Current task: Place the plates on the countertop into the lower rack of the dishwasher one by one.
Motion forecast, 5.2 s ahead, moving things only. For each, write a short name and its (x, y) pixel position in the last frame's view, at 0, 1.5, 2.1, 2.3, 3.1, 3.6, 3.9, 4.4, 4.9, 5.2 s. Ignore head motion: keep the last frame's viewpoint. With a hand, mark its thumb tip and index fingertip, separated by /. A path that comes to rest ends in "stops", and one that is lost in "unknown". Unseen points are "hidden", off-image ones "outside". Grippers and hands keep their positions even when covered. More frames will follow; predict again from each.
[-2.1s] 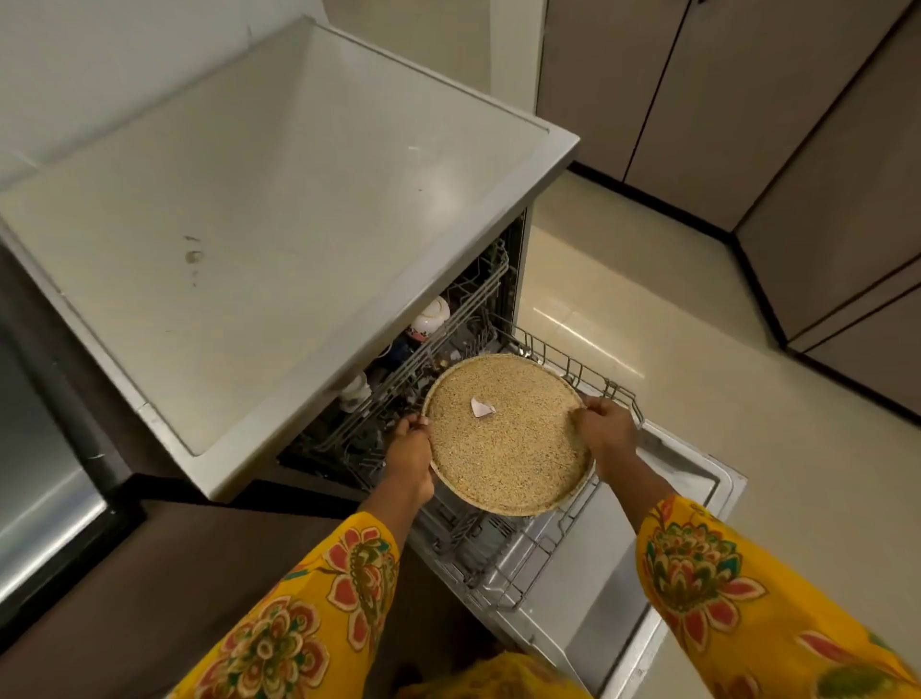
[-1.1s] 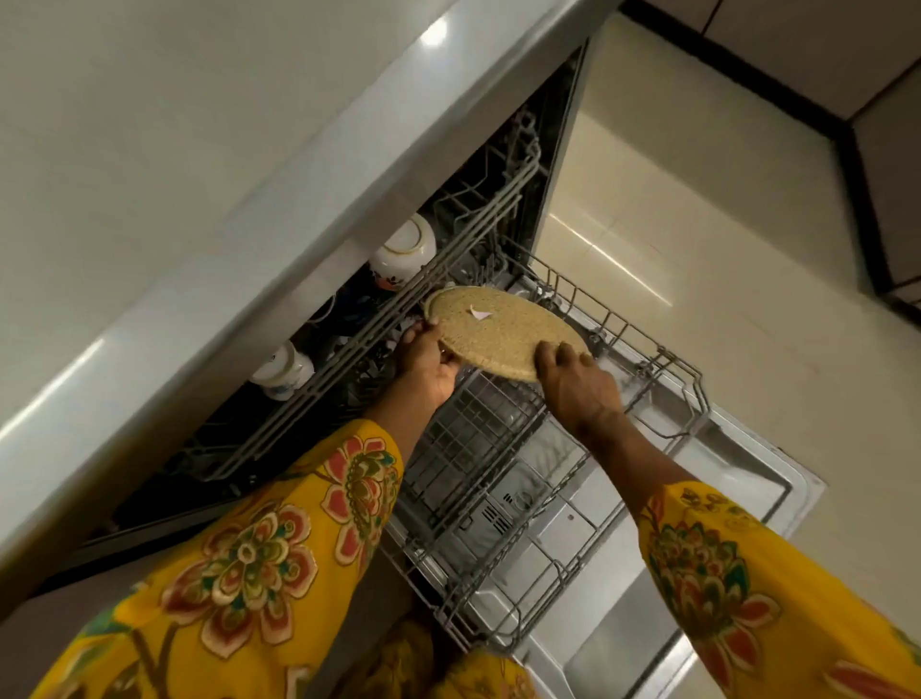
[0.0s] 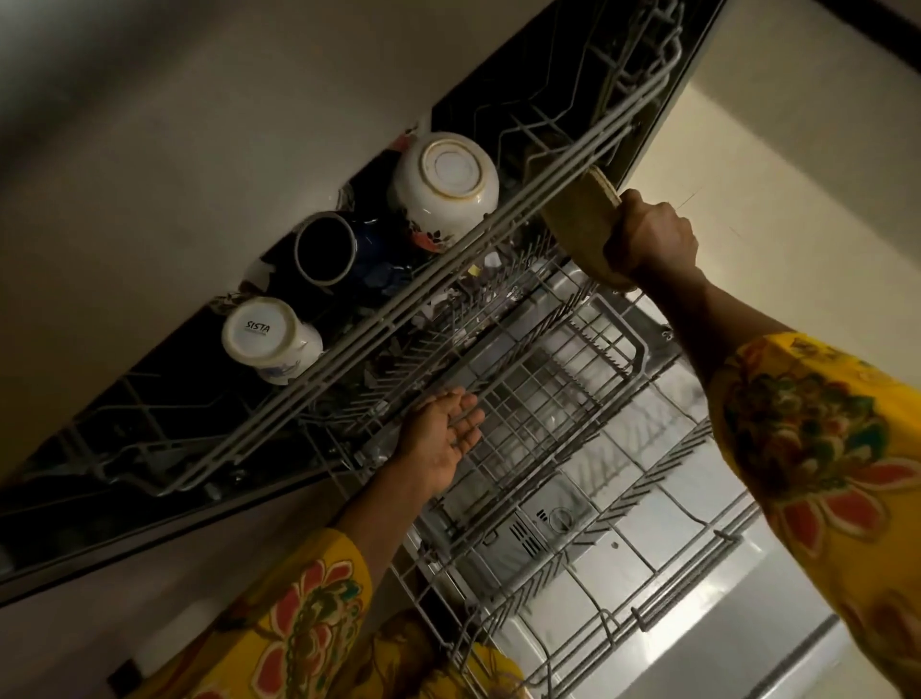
left hand: (456, 397)/(469, 391) (307, 522)/(329, 500) unknown
right hand: (616, 235)/(628, 206) (390, 511)/(389, 461) unknown

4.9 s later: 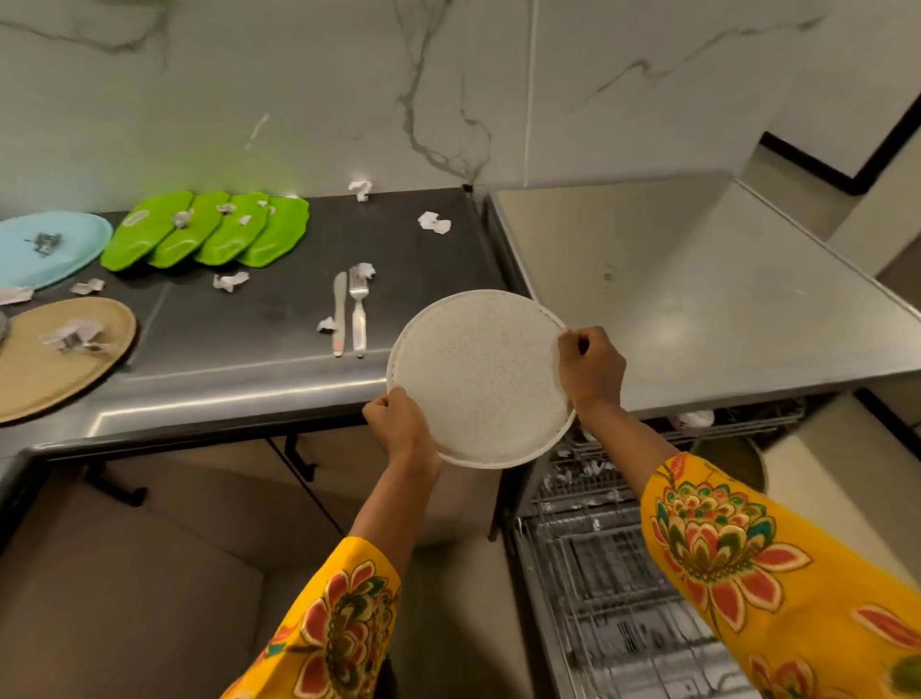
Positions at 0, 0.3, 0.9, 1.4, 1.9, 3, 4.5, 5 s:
white speckled plate: (482, 379) (608, 429) (761, 551) (725, 561) (708, 498) (710, 468) (717, 465) (718, 467)
left hand: (402, 397)/(401, 394) (519, 424)/(527, 428) (675, 519)/(676, 514) (669, 523)/(678, 518) (681, 466)/(669, 464) (626, 491)/(624, 496) (620, 506)/(625, 508) (615, 506)/(618, 510)
right hand: (570, 331)/(570, 342) (720, 396)/(715, 408) (901, 567)/(880, 574) (797, 617)/(789, 603) (720, 543)/(739, 532) (728, 468)/(729, 465) (743, 485)/(749, 469) (740, 490)/(751, 474)

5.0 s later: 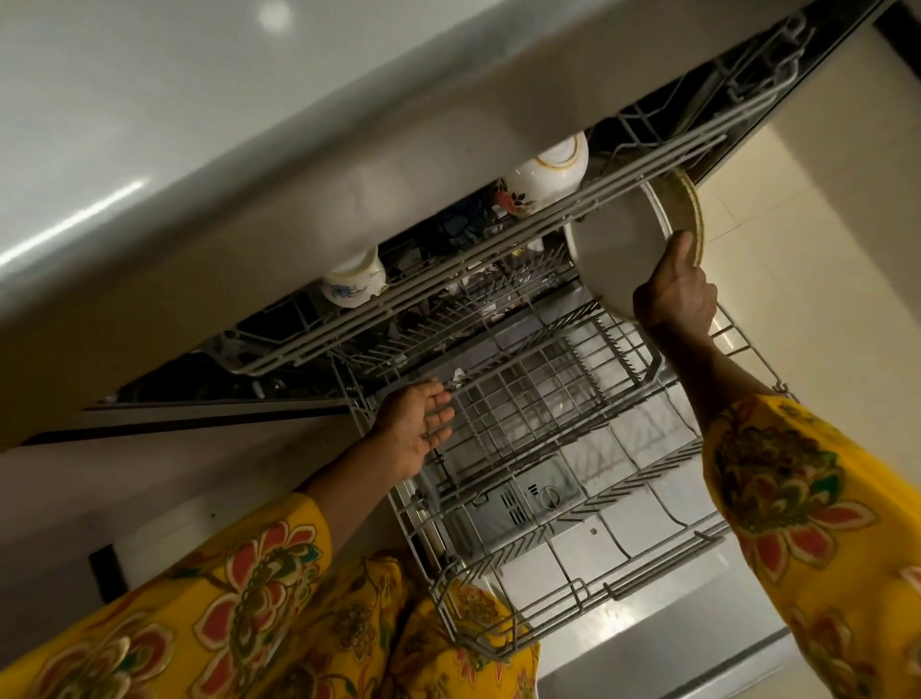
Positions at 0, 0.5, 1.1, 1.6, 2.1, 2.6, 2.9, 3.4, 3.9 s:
white speckled plate: (619, 245) (621, 242) (594, 248) (611, 236) (614, 246) stops
left hand: (438, 390)/(450, 388) (447, 390)/(457, 389) (433, 397)/(444, 396) (430, 406)/(447, 407) (318, 492)/(349, 481) outside unknown
right hand: (654, 281)/(676, 244) (661, 280)/(680, 242) (625, 247)/(643, 199) (633, 339)/(635, 295) (425, 498)/(439, 449) outside unknown

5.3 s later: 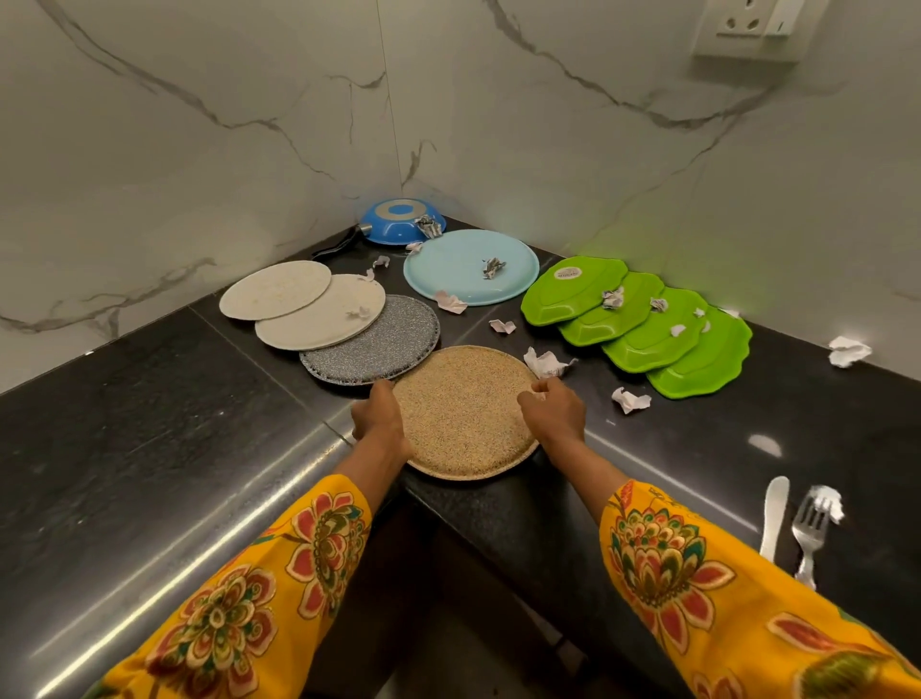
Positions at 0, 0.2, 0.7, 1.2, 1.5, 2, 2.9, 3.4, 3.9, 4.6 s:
tan speckled plate: (466, 412) (478, 438) (540, 549) outside outside outside outside outside outside outside
left hand: (390, 385)/(398, 394) (401, 401)/(409, 412) (453, 528)/(455, 518) (582, 660)/(587, 641) outside outside outside outside outside outside
right hand: (522, 396)/(531, 390) (539, 422)/(549, 418) (629, 554)/(648, 549) outside outside unknown

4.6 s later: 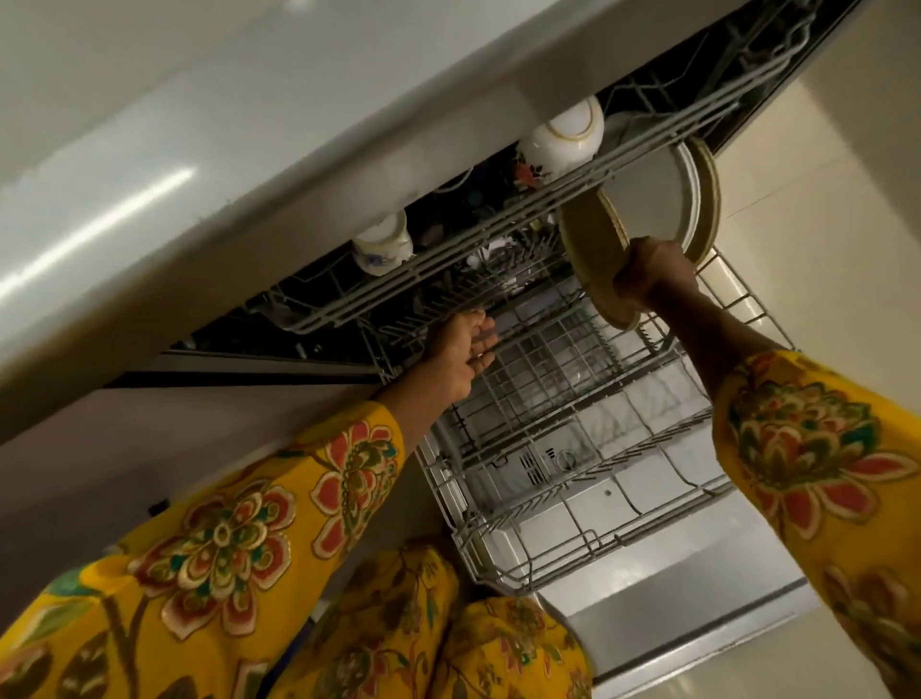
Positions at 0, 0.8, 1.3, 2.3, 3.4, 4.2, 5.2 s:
tan speckled plate: (597, 255) (577, 247) (589, 244) stops
left hand: (482, 317)/(494, 321) (479, 350)/(490, 348) (473, 362)/(486, 356) outside outside outside outside
right hand: (623, 279)/(626, 259) (605, 277)/(612, 244) (544, 346)/(562, 319) outside unknown

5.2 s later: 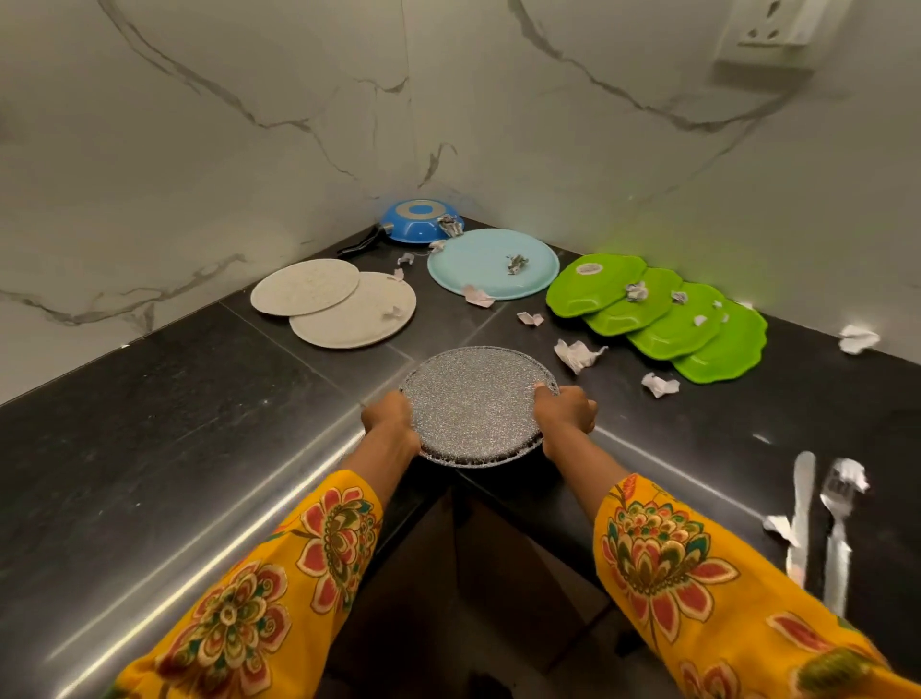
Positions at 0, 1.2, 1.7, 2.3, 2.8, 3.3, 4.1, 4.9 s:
gray speckled plate: (478, 405) outside outside outside outside outside outside outside
left hand: (405, 403)/(402, 397) outside unknown
right hand: (542, 382)/(559, 391) outside unknown

